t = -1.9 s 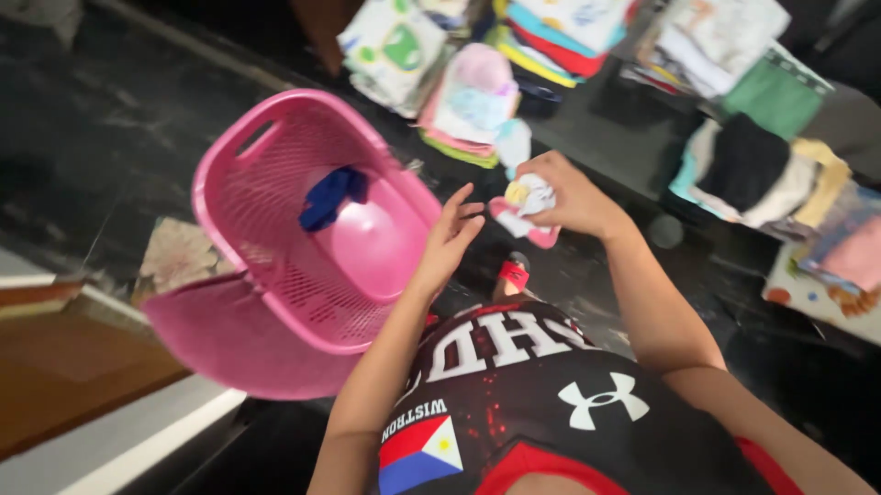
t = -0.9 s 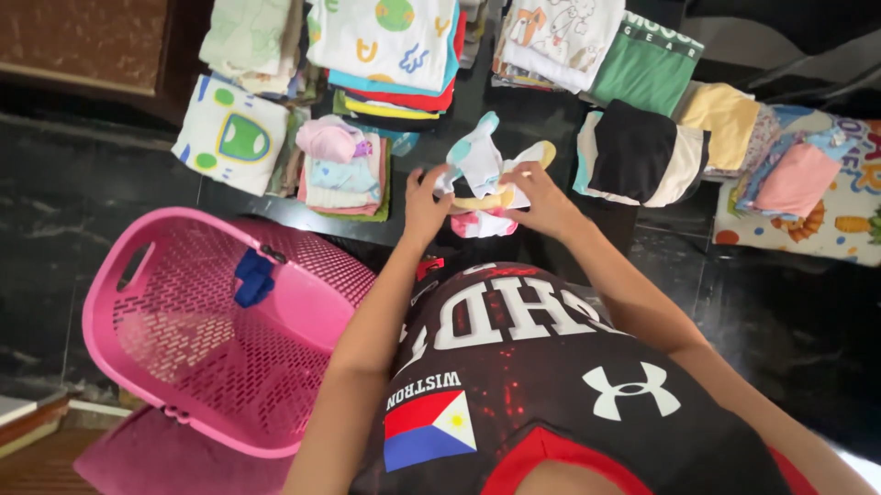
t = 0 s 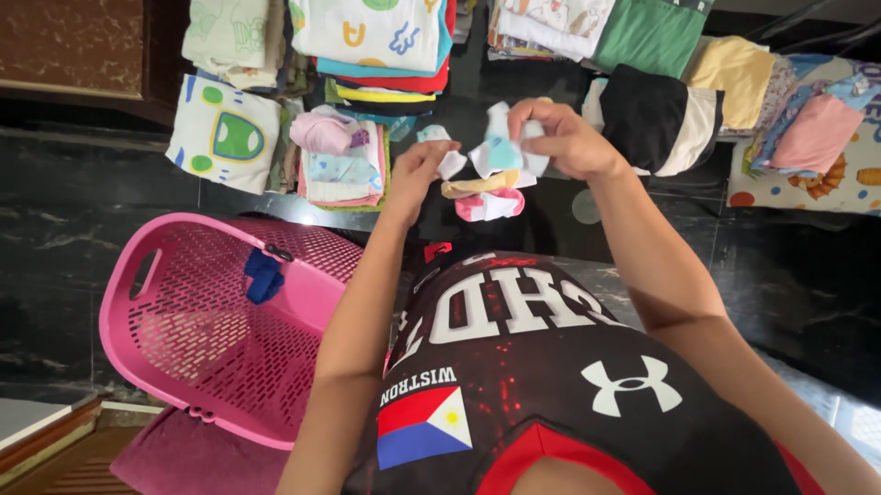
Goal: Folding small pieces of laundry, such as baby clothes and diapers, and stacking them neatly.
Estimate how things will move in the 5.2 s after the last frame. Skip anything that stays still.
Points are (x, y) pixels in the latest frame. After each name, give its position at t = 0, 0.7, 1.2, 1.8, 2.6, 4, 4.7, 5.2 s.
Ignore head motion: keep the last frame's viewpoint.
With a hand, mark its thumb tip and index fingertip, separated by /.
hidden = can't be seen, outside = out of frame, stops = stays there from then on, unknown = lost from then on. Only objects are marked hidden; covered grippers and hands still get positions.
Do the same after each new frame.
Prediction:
white and light blue baby socks: (493, 151) (473, 162) (468, 176) (460, 175) (463, 167) (471, 201) (390, 153) (390, 153)
white and yellow baby sock: (508, 143) (508, 143) (508, 143) (508, 143) (508, 143) (508, 143) (508, 143) (411, 160)
left hand: (443, 151)/(452, 146) (455, 157)/(475, 161) (466, 173)/(473, 168) (404, 148)/(424, 147) (445, 168)/(445, 158) (429, 153)/(441, 165) (393, 184)/(384, 168) (430, 187)/(435, 182)
right hand: (523, 151)/(516, 135) (477, 188)/(488, 152) (488, 208)/(483, 164) (492, 196)/(491, 171) (479, 191)/(474, 173) (487, 198)/(467, 196) (421, 143)/(415, 122) (444, 186)/(459, 159)

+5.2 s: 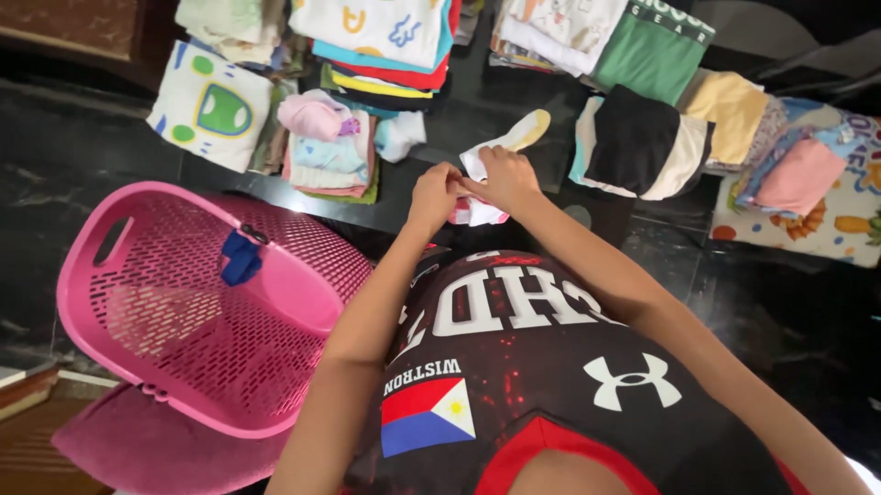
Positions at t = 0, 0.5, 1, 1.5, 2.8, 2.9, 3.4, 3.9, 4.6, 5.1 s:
white and yellow baby sock: (507, 142) (564, 128) (577, 136) (513, 140) (405, 124) (404, 128) (404, 128) (404, 128) hidden hidden
white and yellow baby sock: (485, 186) (497, 183) (535, 130) (511, 159) (405, 127) (404, 131) (404, 131) (404, 131) hidden hidden
pink and white baby socks: (479, 213) (479, 213) (479, 213) (479, 213) (479, 213) (479, 213) (483, 212) (470, 198) (414, 140) (388, 119)
left hand: (452, 181)/(457, 177) (534, 185)/(531, 164) (522, 142)/(520, 128) (501, 173)/(493, 153) (417, 185)/(420, 186) (449, 203)/(447, 199) (477, 222)/(484, 190) (465, 195)/(476, 197) (424, 168)/(408, 143) (381, 234)/(379, 218)
right hand: (466, 181)/(484, 157) (569, 136)/(577, 132) (568, 147)/(580, 137) (506, 180)/(517, 167) (429, 128)/(430, 106) (442, 134)/(450, 101) (494, 223)/(489, 205) (492, 195)/(490, 172) (435, 170)/(415, 149) (406, 149)/(398, 129)

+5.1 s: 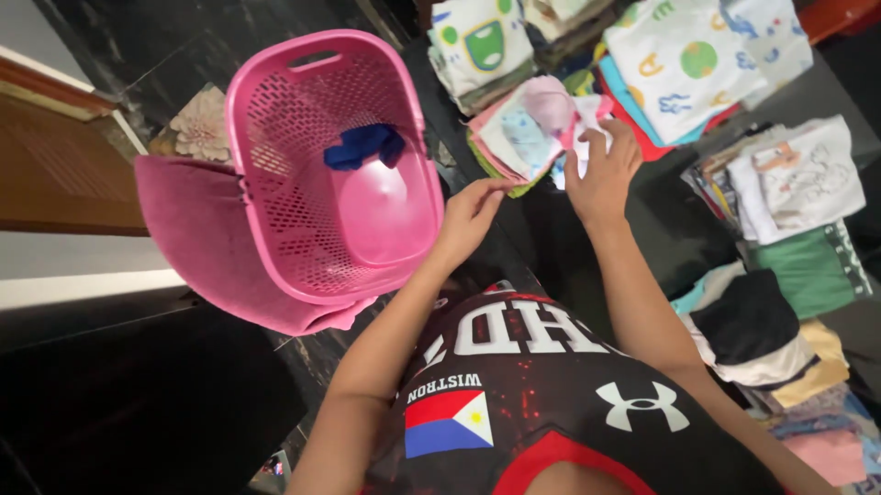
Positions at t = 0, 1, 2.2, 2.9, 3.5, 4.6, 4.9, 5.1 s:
pink and white baby socks: (586, 121) (568, 123) stops
dark blue socks: (363, 146) (392, 136) (424, 242) (379, 184) (524, 284) (539, 108) (552, 107) (555, 111)
left hand: (500, 195)/(507, 183) (341, 173)/(340, 139) (362, 184)/(358, 170) (382, 214)/(386, 200) (483, 286)/(489, 276) (518, 109)/(524, 91) (516, 111)/(523, 92) (514, 119)/(518, 93)
right hand: (569, 155)/(581, 135) (383, 167)/(368, 145) (428, 255)/(427, 250) (415, 164)/(425, 155) (595, 270)/(603, 264) (520, 149)/(548, 126) (525, 161)/(553, 121) (497, 170)/(527, 129)

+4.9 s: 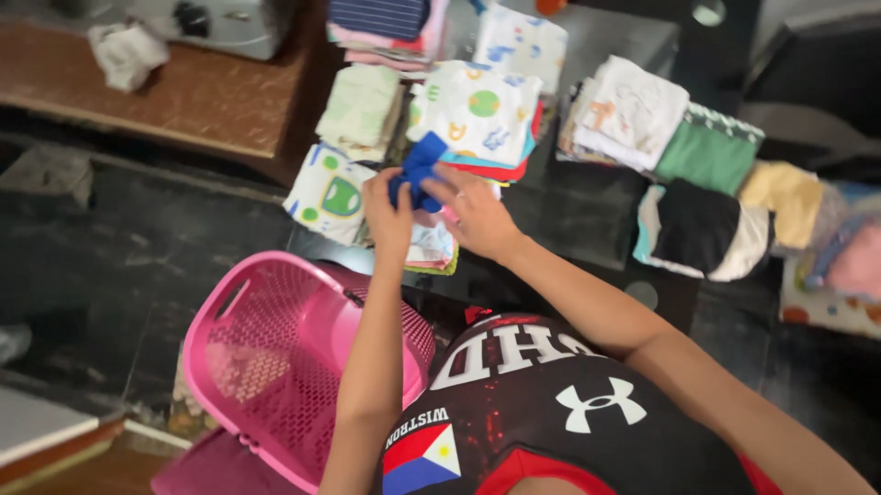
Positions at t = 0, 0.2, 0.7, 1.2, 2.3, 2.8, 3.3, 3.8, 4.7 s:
dark blue socks: (420, 172) (418, 172) (345, 275) stops
folded stack with pink and blue cloths on top: (854, 257) (854, 257) (854, 257) (854, 257) (854, 257) (779, 228) (768, 230) (796, 242) outside
left hand: (406, 187)/(398, 172) (412, 191)/(397, 173) (497, 190)/(466, 149) (680, 242)/(675, 194) (811, 301)/(826, 257) (792, 254)/(765, 252) (786, 235)/(754, 227) (822, 248)/(770, 235) outside
right hand: (443, 215)/(433, 176) (432, 237)/(424, 193) (534, 219)/(537, 184) (689, 254)/(707, 219) (842, 295)/outside (856, 259)/(849, 234) (840, 199)/(805, 200) (859, 215)/(821, 217) outside

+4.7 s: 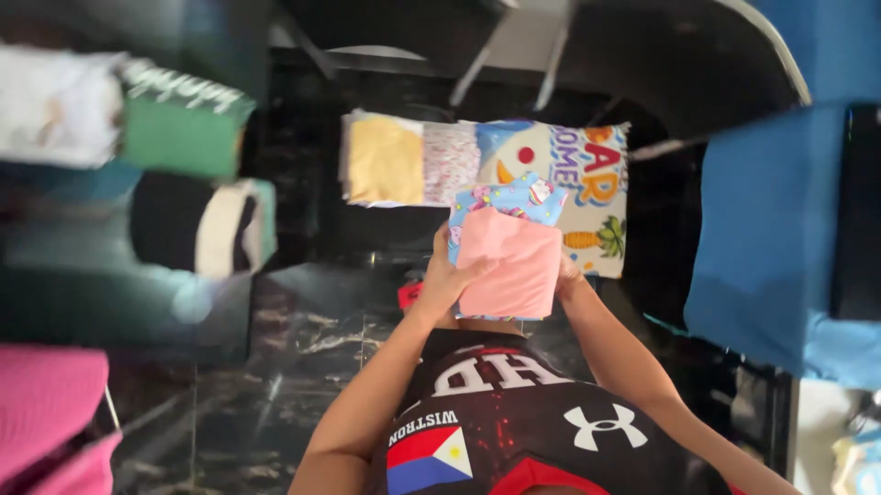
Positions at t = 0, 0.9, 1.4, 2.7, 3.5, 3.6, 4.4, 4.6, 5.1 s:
folded stack with pink and blue cloths on top: (507, 257) outside outside outside outside outside outside stops
left hand: (493, 264)/(461, 230) outside outside outside outside outside outside outside (185, 480)/(183, 427)
right hand: (531, 240)/(507, 233) (249, 421)/(235, 421) outside outside (20, 385)/(13, 390) outside outside outside (204, 466)/(206, 448)

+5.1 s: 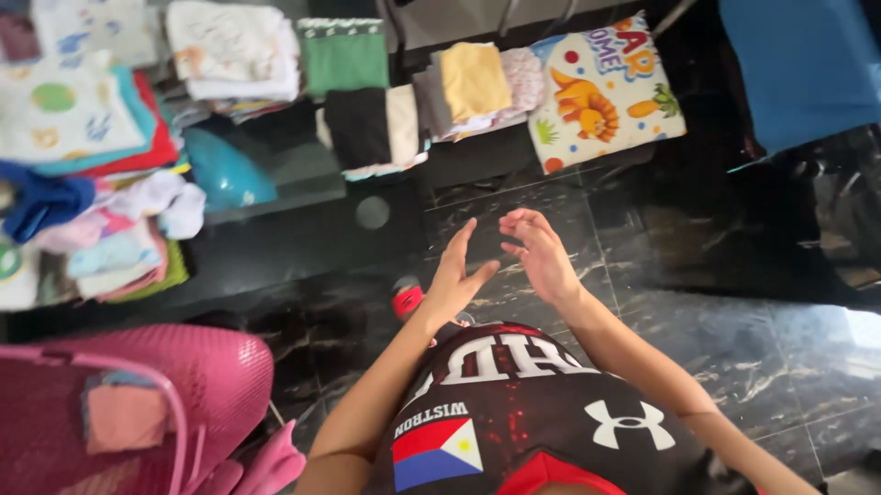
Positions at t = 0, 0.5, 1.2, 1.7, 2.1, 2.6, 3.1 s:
folded floral print clothes: (522, 80) (522, 80) (568, 48) (559, 48) (546, 49) (552, 75) (593, 133)
left hand: (496, 267)/(471, 222) (529, 162)/(499, 151) (497, 108)/(443, 125) (481, 123)/(449, 131) (472, 129)/(461, 135) (457, 143)/(413, 152) (534, 165)/(524, 146)
right hand: (523, 230)/(514, 218) (579, 151)/(575, 146) (554, 86)/(573, 66) (548, 87)/(554, 58) (539, 86)/(530, 83) (569, 85)/(559, 86) (628, 128)/(603, 115)

